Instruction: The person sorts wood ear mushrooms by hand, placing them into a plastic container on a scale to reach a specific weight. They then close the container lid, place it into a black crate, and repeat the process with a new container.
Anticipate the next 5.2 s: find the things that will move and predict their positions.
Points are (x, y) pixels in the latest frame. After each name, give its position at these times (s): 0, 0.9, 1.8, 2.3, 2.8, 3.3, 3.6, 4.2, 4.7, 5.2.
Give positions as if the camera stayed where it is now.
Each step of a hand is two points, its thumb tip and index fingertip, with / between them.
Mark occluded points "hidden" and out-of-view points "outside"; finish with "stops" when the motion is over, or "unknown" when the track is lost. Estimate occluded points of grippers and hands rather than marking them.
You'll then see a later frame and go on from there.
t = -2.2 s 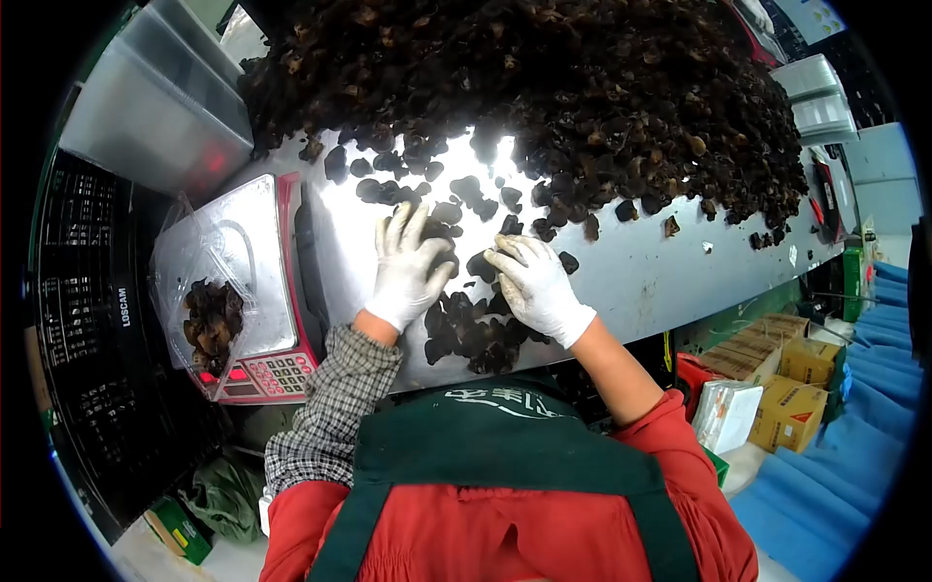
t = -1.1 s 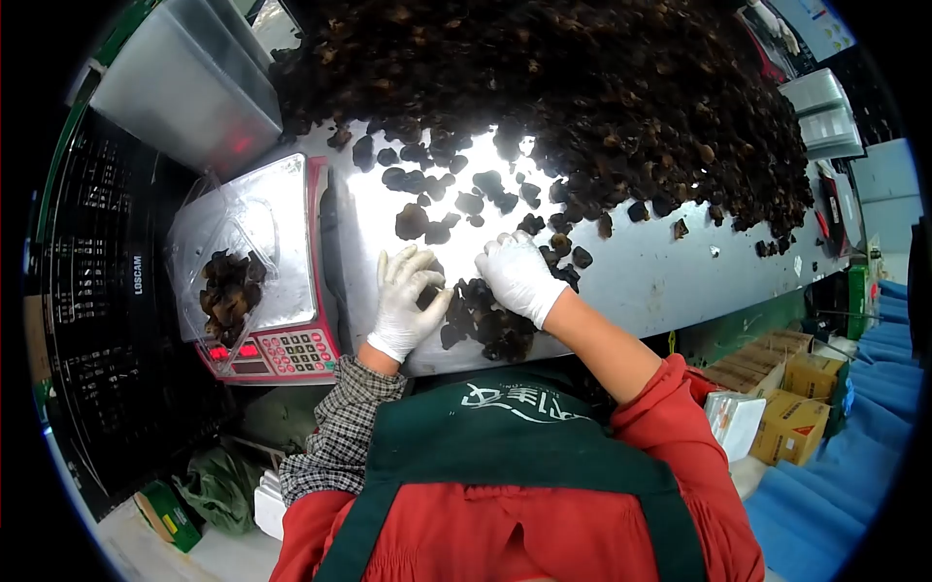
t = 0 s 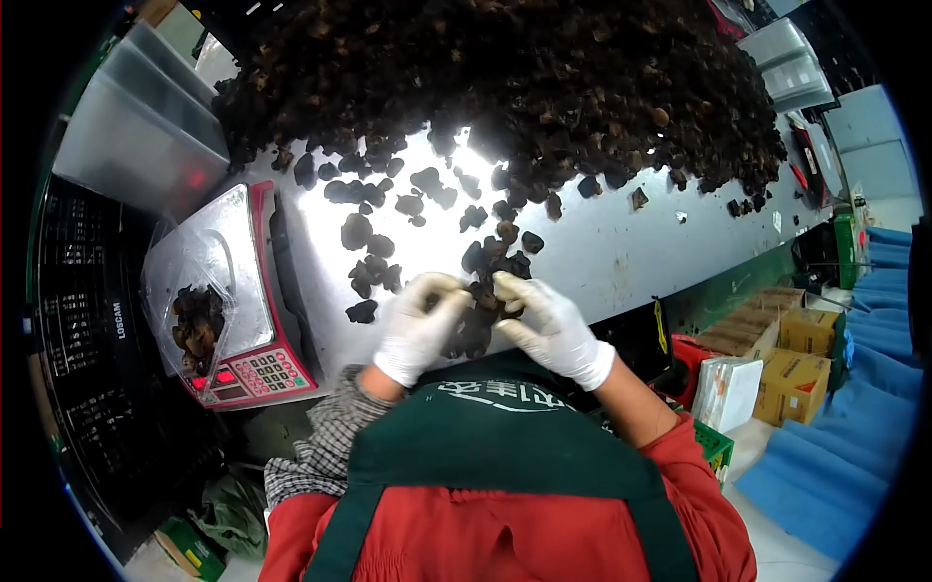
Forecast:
clear plastic clamshell container: (189, 308) (189, 308) (189, 308) (189, 308) (176, 316) (168, 331) (168, 331) (171, 325) (179, 336) (175, 349)
handful of wood ear mushrooms: (481, 308) (455, 311) (357, 250) (177, 327) (170, 344) (170, 344) (170, 344) (170, 344) (171, 339) (180, 337)
left hand: (463, 299)/(459, 291) (431, 366)/(372, 289) (364, 259)/(346, 209) (205, 340)/(156, 305) (197, 366)/(146, 318) (134, 402)/(127, 388) (150, 382)/(136, 366) (161, 392)/(166, 374) (171, 381)/(189, 362) (197, 381)/(194, 375)
right hand: (505, 322)/(501, 288) (512, 311)/(513, 234) (385, 272)/(347, 229) (199, 340)/(161, 281) (196, 271)/(195, 227) (393, 351)/(394, 329) (376, 370)/(381, 360) (180, 221)/(199, 218) (216, 333)/(186, 288) (242, 326)/(245, 319)

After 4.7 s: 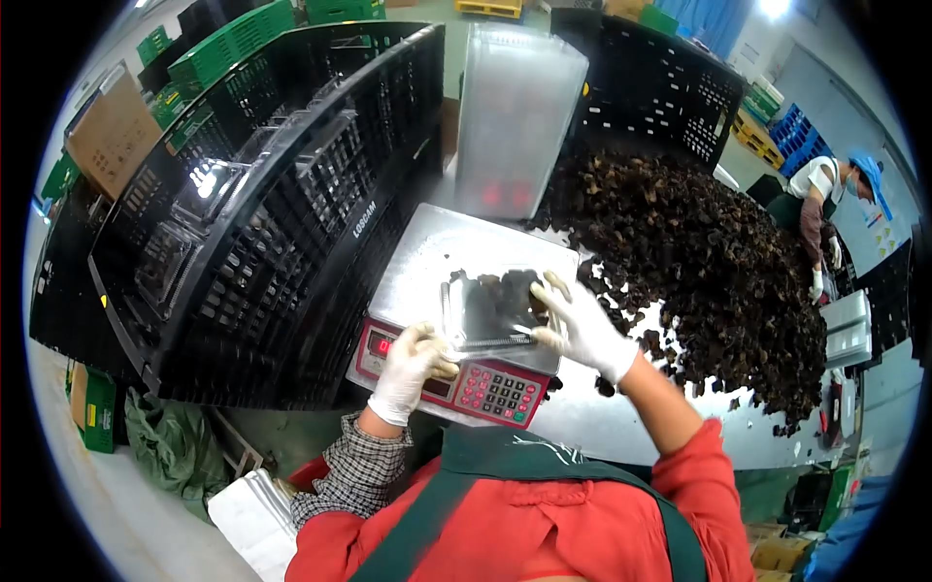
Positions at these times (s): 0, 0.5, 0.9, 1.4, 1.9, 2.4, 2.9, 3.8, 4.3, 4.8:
clear plastic clamshell container: (498, 310) (502, 318) (310, 137) (206, 101) hidden hidden hidden hidden hidden hidden
clear plastic clamshell container: hidden hidden hidden hidden hidden hidden (526, 16) (479, 288) stops
handful of wood ear mushrooms: (495, 306) (504, 313) (331, 158) (207, 105) hidden hidden hidden hidden hidden hidden
left hand: (436, 331)/(442, 330) (456, 354)/(452, 346) (149, 266)/(148, 242) (180, 80)/(170, 100) (259, 124)/(241, 121) (508, 40)/(498, 31) (510, 12)/(501, 4) (583, 407)/(605, 378) (599, 380)/(604, 376) (617, 417)/(632, 364)
right hand: (534, 337)/(538, 287) (565, 350)/(569, 347) (465, 324)/(461, 282) (641, 318)/(637, 301) (659, 396)/(653, 393) (627, 430)/(645, 419) (625, 431)/(640, 419) (637, 353)/(634, 352) (713, 466)/(715, 463) (643, 404)/(643, 373)

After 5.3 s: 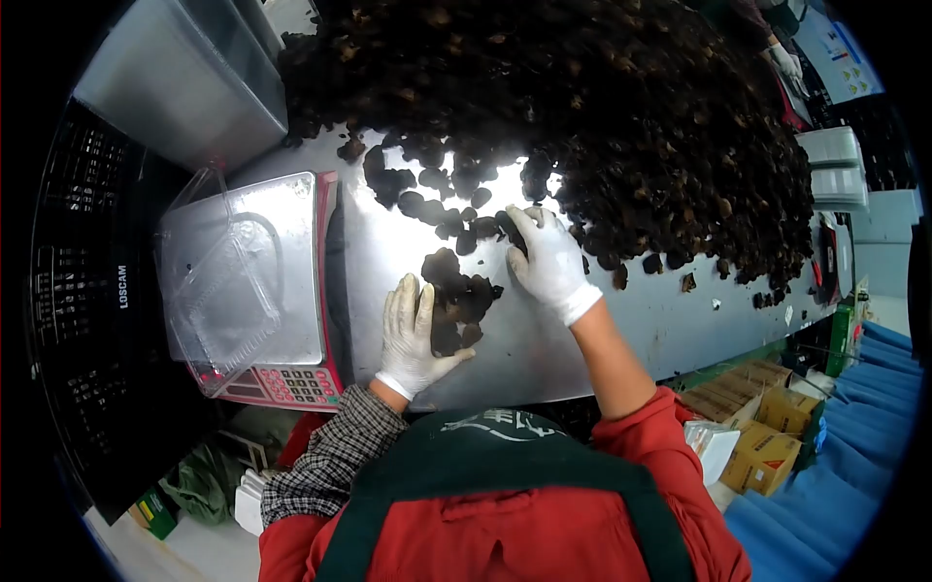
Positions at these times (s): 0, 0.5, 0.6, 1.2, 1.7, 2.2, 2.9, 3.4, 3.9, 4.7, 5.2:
handful of wood ear mushrooms: (457, 303) (453, 298) (453, 299) (439, 291) (439, 292) (445, 293) (433, 308) (431, 309) (426, 318) (433, 313) (437, 311)
left hand: (467, 354)/(429, 285) (465, 352)/(413, 285) (465, 350)/(411, 284) (462, 347)/(400, 284) (463, 344)/(399, 283) (462, 346)/(404, 286) (457, 366)/(417, 301) (455, 364)/(402, 301) (450, 363)/(396, 305) unknown
right hand: (520, 243)/(514, 215) (476, 238)/(462, 206) (473, 235)/(450, 211) (477, 187)/(455, 170) (424, 226)/(416, 225) (514, 229)/(513, 225) (463, 349)/(441, 316) (461, 257)/(439, 233) (418, 259)/(393, 248) (474, 253)/(468, 244) (454, 298)/(437, 271)

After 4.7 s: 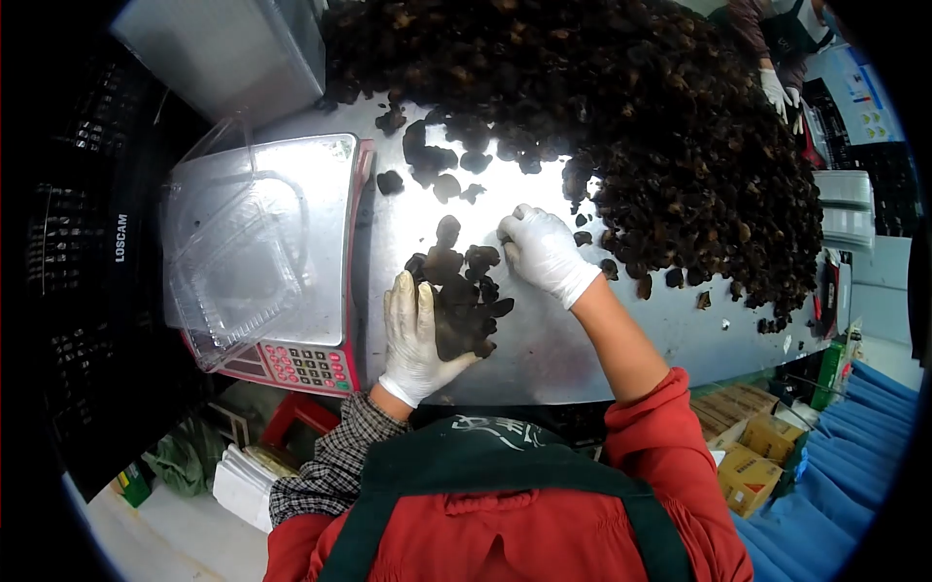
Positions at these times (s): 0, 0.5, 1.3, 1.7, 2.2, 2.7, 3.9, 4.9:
handful of wood ear mushrooms: (463, 302) (467, 299) (478, 309) (360, 300) (243, 275) stops
right hand: (511, 244)/(505, 235) (489, 288)/(475, 259) (476, 334)/(481, 293) (381, 306)/(356, 254) (262, 261)/(241, 218) (535, 289)/(535, 281) (646, 302)/(648, 293) (609, 342)/(618, 310)

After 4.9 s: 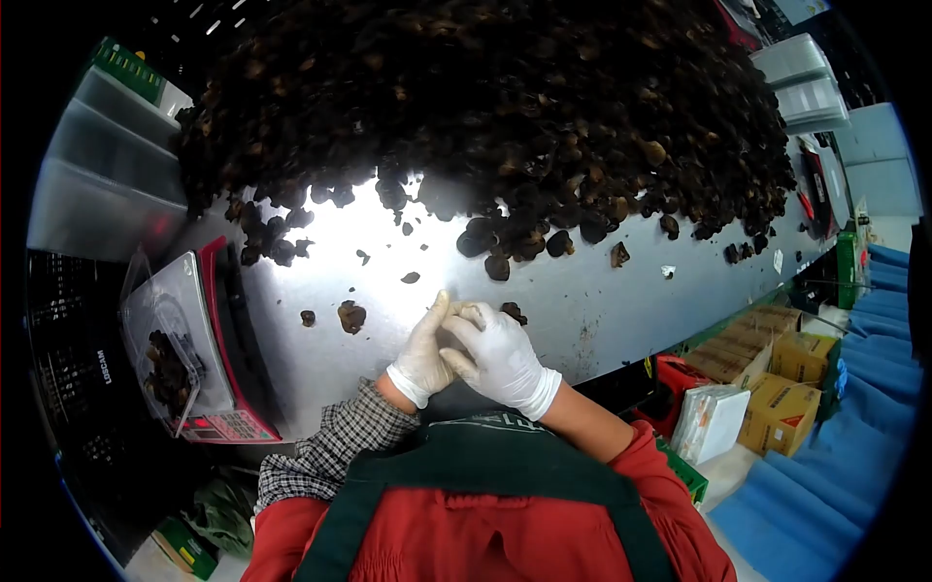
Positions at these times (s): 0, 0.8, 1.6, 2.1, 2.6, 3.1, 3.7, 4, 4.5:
clear plastic clamshell container: (163, 356) (163, 356) (163, 356) (163, 356) (163, 356) (163, 356) (163, 356) (188, 330) (187, 361)
small handful of wood ear mushrooms: (453, 323) (432, 328) (461, 262) (221, 407) (145, 383) hidden hidden hidden hidden
small handful of wood ear mushrooms: hidden (577, 239) (575, 272) (318, 331) (151, 374) hidden hidden hidden hidden
left hand: (436, 289)/(474, 304) (436, 310)/(443, 303) (473, 254)/(475, 242) (231, 410)/(213, 387) (138, 384)/(132, 365) (95, 438)/(101, 401) (122, 433)/(124, 410) (143, 438)/(164, 411) (169, 430)/(170, 410)
right hand: (449, 355)/(447, 319) (592, 232)/(582, 223) (577, 267)/(567, 247) (309, 339)/(300, 309) (167, 393)/(140, 357) (167, 331)/(159, 303) (155, 355)/(150, 344) (132, 264)/(155, 261) (179, 398)/(161, 382)

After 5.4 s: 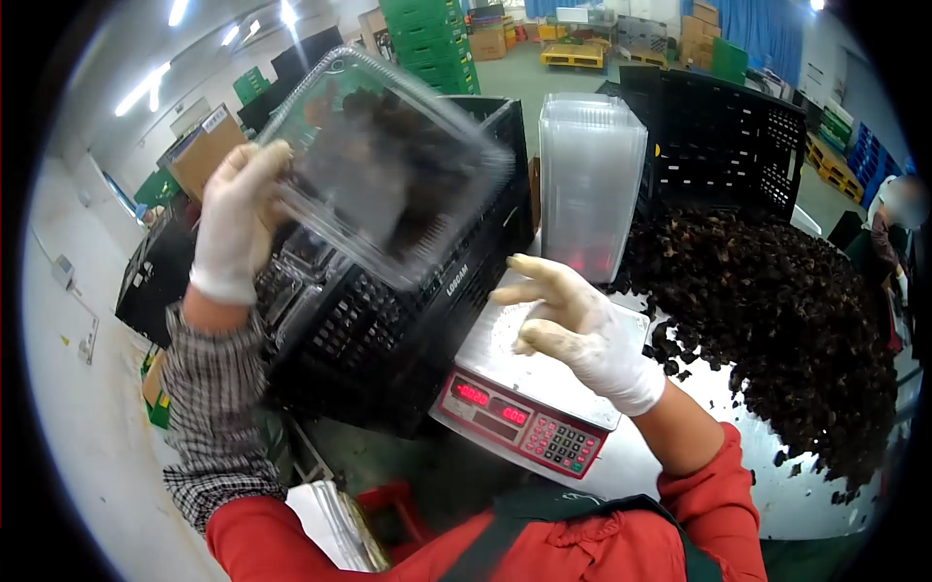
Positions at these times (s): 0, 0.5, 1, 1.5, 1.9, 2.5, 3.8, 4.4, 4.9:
clear plastic clamshell container: (386, 164) (392, 137) (385, 142) (380, 144) (385, 144) hidden hidden hidden hidden
left hand: (287, 150)/(280, 158) (342, 102)/(307, 101) (366, 126)/(349, 125) (371, 150)/(359, 157) (361, 154)/(351, 152) (394, 79)/(391, 78) (570, 386)/(570, 377) (679, 428)/(669, 389) (739, 377)/(736, 373)
right hand: (536, 322)/(525, 274) (763, 418)/(758, 414) (727, 472)/(722, 471) (712, 483)/(707, 487) (707, 470)/(701, 473) (700, 481)/(691, 488) (689, 436)/(694, 422) (740, 474)/(767, 453) (752, 407)/(756, 388)

